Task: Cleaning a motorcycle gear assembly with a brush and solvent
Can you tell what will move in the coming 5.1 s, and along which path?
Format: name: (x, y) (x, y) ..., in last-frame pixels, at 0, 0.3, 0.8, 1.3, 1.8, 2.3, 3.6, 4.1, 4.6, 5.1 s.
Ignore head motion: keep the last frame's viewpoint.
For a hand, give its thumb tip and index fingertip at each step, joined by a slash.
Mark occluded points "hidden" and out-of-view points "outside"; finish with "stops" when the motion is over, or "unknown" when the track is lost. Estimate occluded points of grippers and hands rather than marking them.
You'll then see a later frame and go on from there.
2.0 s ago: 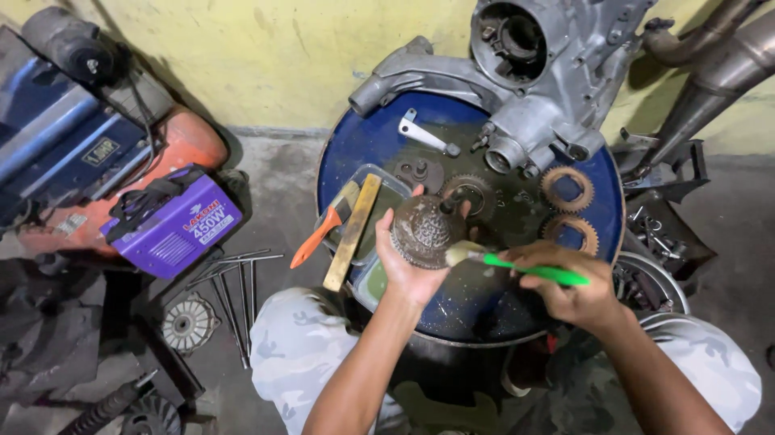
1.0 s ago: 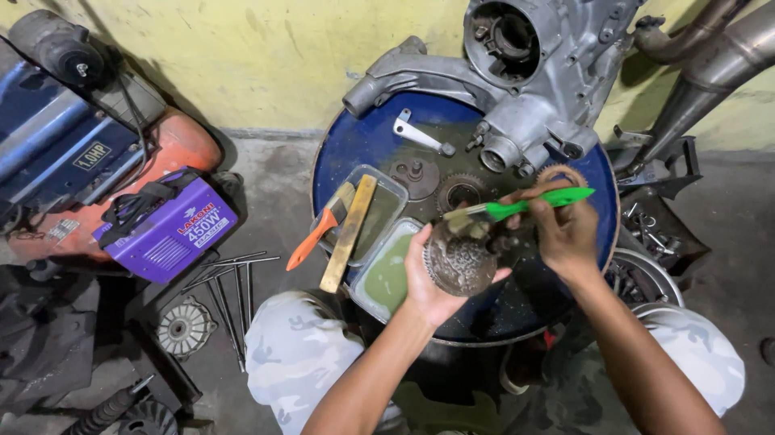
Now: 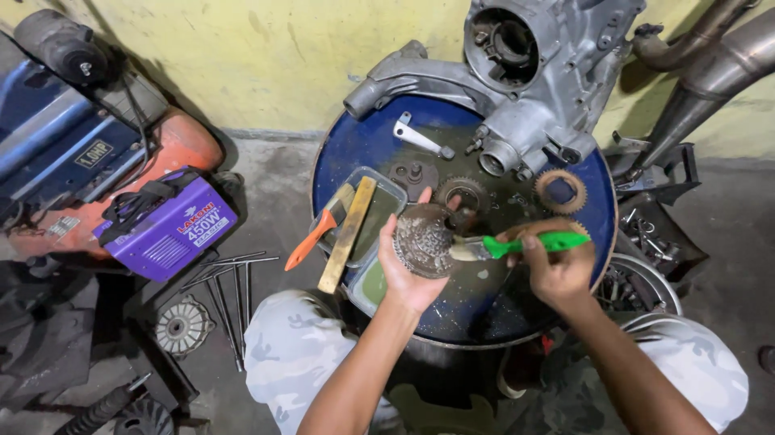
stepped metal gear cluster on shaft: (425, 240) (423, 236) (428, 238) (456, 263) (418, 236) (382, 225) (419, 237) (421, 239) (434, 243) (433, 244)
green-handled paintbrush: (517, 245) (483, 265) (523, 228) (500, 221) (501, 252) (466, 245) (452, 296) stops
small black wire brush: (489, 314) hidden hidden hidden hidden hidden (491, 288) (494, 289) (522, 237) (460, 258)
left hand: (393, 216)/(427, 191) (388, 218)/(418, 193) (389, 216)/(424, 189) (418, 227)/(458, 211) (383, 217)/(411, 196) (338, 212)/(368, 181) (380, 219)/(410, 198) (385, 219)/(414, 198) (398, 224)/(423, 207) (401, 225)/(424, 204)
right hand: (524, 234)/(521, 238) (490, 266)/(487, 270) (530, 220)/(523, 220) (519, 209)/(509, 209) (510, 242)/(504, 248) (477, 236)/(465, 252) (503, 280)/(508, 271) (491, 298)/(487, 285) (535, 242)/(530, 232) (479, 251)/(473, 246)

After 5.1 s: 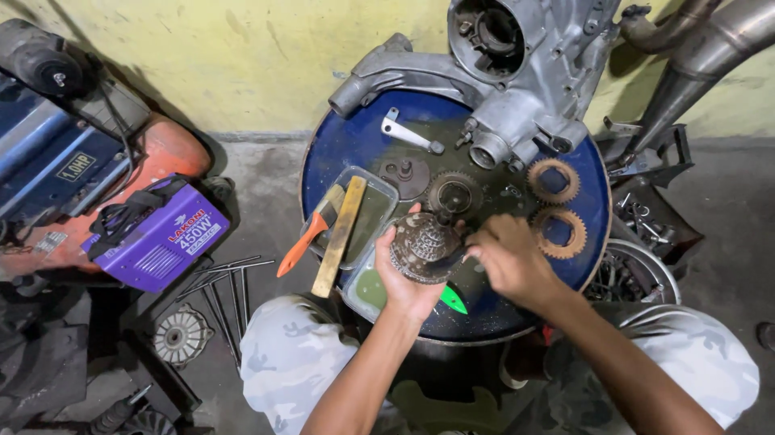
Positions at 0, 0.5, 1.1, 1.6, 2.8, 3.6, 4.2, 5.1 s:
small black wire brush: (455, 257) (441, 251) (464, 229) (456, 233) (446, 235) (460, 223) (458, 228) (431, 242)
left hand: (393, 228)/(416, 205) (388, 232)/(411, 214) (390, 232)/(407, 209) (392, 236)/(407, 211) (393, 228)/(397, 201) (392, 233)/(414, 212) (393, 232)/(410, 208) (397, 223)/(400, 208)
right hand: (474, 250)/(467, 245) (460, 255)/(470, 249) (485, 224)/(489, 233) (478, 228)/(482, 237) (464, 234)/(471, 244) (476, 222)/(477, 226) (478, 218)/(482, 235) (444, 248)/(451, 250)

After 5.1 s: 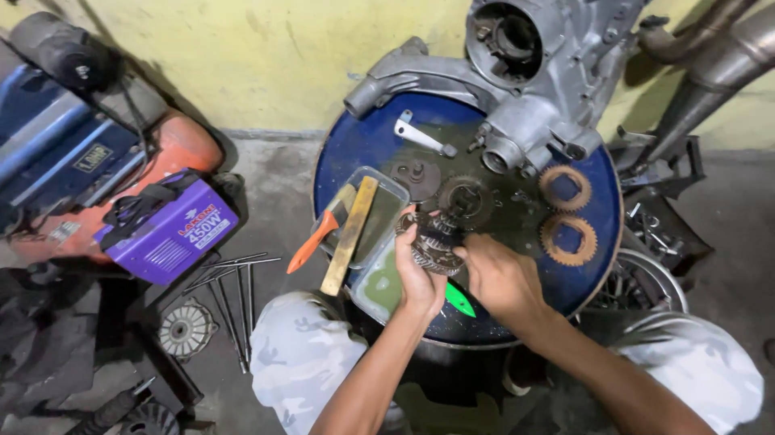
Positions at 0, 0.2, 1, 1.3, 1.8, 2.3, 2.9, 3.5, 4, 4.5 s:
small black wire brush: (446, 244) (455, 248) (449, 252) (454, 249) (444, 248) (442, 260) (461, 255) (440, 260) (451, 257) (451, 253)
left hand: (412, 224)/(414, 210) (404, 228)/(405, 209) (391, 226)/(399, 206) (394, 226)/(406, 205) (414, 228)/(424, 212) (411, 231)/(427, 211) (391, 227)/(408, 205) (396, 236)/(407, 210) (396, 232)/(407, 205) (400, 226)/(408, 202)
right hand: (458, 251)/(465, 253) (467, 268)/(480, 274) (467, 264)/(472, 265) (473, 257)/(474, 258) (459, 253)/(461, 252) (461, 263)/(461, 266) (480, 260)/(482, 265) (457, 264)/(461, 270) (472, 263)/(475, 269) (470, 258)/(473, 262)

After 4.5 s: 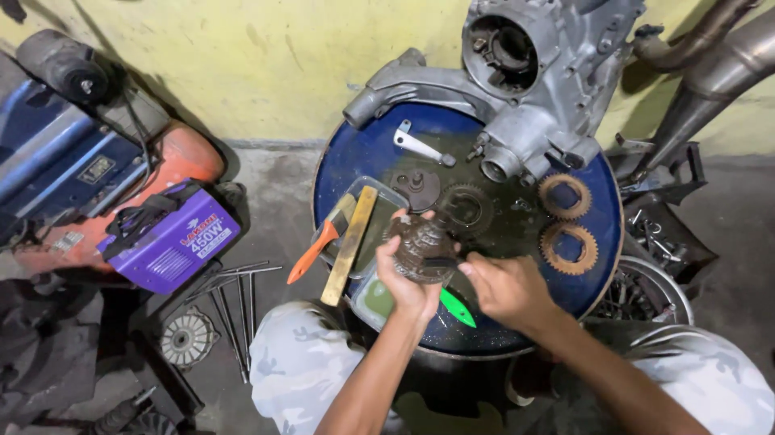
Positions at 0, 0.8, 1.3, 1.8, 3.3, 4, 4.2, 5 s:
stepped metal gear cluster on shaft: (425, 247) (429, 252) (434, 240) (448, 234) stops
small black wire brush: (448, 262) (450, 267) (461, 257) (480, 236) (484, 251) (489, 244) (498, 235) (490, 240)
left hand: (396, 236)/(404, 212) (398, 240)/(414, 212) (401, 226)/(417, 203) (420, 223)/(437, 199) (420, 228)/(447, 197) stops
right hand: (467, 267)/(470, 271) (464, 268)/(467, 278) (478, 259)/(482, 267) (489, 235)/(500, 248) (500, 246)/(508, 262) (506, 237)/(512, 249) (514, 223)/(526, 238) (501, 235)/(519, 250)

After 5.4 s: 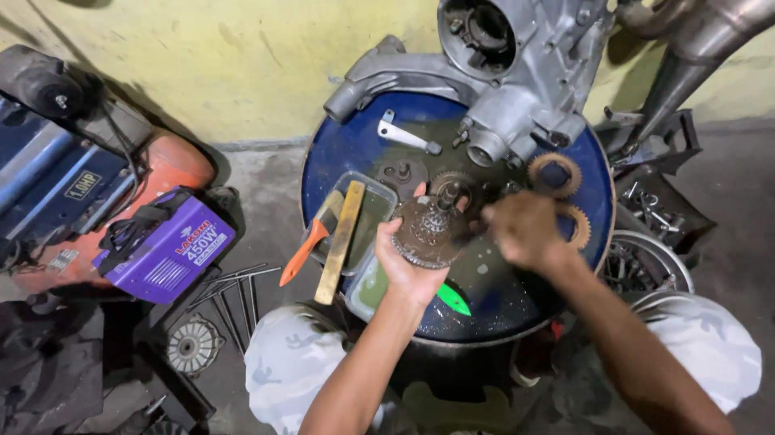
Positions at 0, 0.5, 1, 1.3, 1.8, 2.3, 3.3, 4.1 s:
stepped metal gear cluster on shaft: (431, 230) (431, 230) (432, 231) (434, 232) (436, 234) (438, 234) (473, 258) (480, 263)
small black wire brush: (473, 230) (479, 220) (478, 226) (474, 235) (492, 241) (496, 226) (466, 224) (472, 220)
left hand: (399, 221)/(422, 185) (400, 222)/(422, 185) (401, 223)/(423, 188) (405, 224)/(429, 186) (401, 224)/(432, 181) (410, 237)/(428, 178) (432, 218)/(478, 209) (455, 226)/(492, 224)
right hand: (485, 219)/(497, 231) (489, 199)/(507, 225) (487, 209)/(507, 225) (482, 213)/(499, 231) (503, 224)/(527, 254) (514, 211)/(527, 226) (482, 204)/(498, 224) (480, 220)/(487, 212)

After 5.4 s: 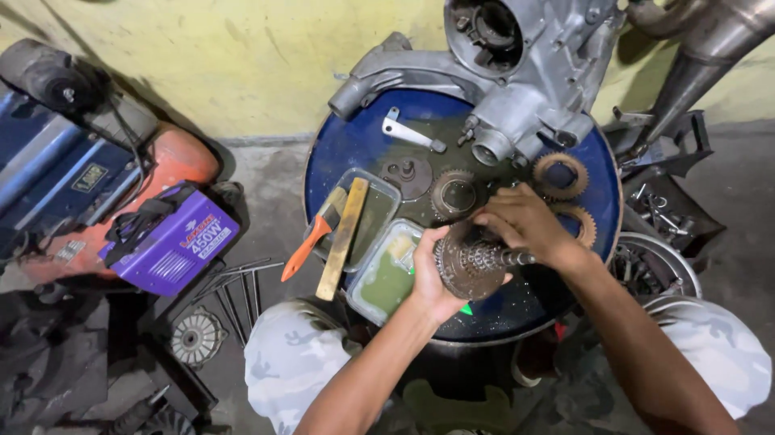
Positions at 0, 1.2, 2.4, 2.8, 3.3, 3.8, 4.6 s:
stepped metal gear cluster on shaft: (472, 260) (426, 225) (421, 222) (422, 224) (428, 229) (420, 224) (426, 230)
small black wire brush: (467, 228) (443, 238) (437, 245) (435, 245) (444, 232) (440, 234) (437, 245)
left hand: (447, 230)/(477, 217) (404, 218)/(411, 188) (387, 211)/(406, 184) (390, 212)/(407, 187) (397, 214)/(415, 188) (385, 216)/(407, 184) (396, 217)/(418, 188)
right hand: (475, 213)/(484, 230) (457, 248)/(456, 241) (457, 259)/(459, 266) (453, 254)/(462, 266) (466, 239)/(468, 253) (461, 241)/(466, 255) (458, 248)/(470, 260)

